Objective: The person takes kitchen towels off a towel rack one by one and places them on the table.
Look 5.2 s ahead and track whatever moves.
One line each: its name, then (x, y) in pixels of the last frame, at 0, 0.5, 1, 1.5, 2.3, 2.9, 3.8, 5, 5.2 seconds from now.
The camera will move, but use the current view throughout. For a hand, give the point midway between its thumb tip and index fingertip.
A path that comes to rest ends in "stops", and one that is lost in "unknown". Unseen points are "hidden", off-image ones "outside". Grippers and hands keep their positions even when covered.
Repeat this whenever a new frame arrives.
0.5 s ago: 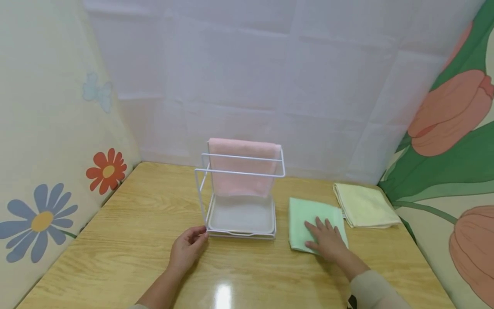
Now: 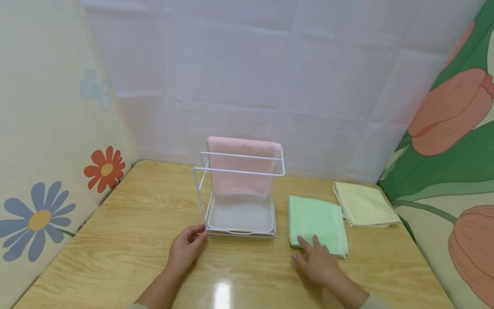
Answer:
light green towel: (316, 225) (317, 223) (316, 213) (314, 204) (309, 201) (305, 199) stops

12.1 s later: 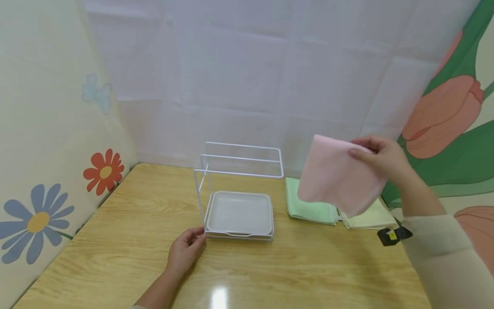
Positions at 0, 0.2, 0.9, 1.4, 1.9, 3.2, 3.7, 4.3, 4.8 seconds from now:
pink towel: (342, 175) (338, 184) (328, 208) (324, 227) (320, 247) (317, 246) (311, 258) stops
right hand: (332, 147) (328, 156) (317, 183) (313, 203) (308, 222) (304, 213) (298, 225) (298, 224) (294, 225)

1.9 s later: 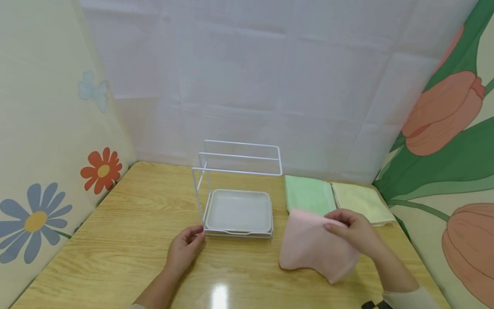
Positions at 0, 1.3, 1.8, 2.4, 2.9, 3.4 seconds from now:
pink towel: (320, 245) (316, 244) (310, 255) (311, 254) (310, 254) (311, 249)
right hand: (307, 220) (303, 211) (297, 223) (297, 222) (293, 223) (275, 232)

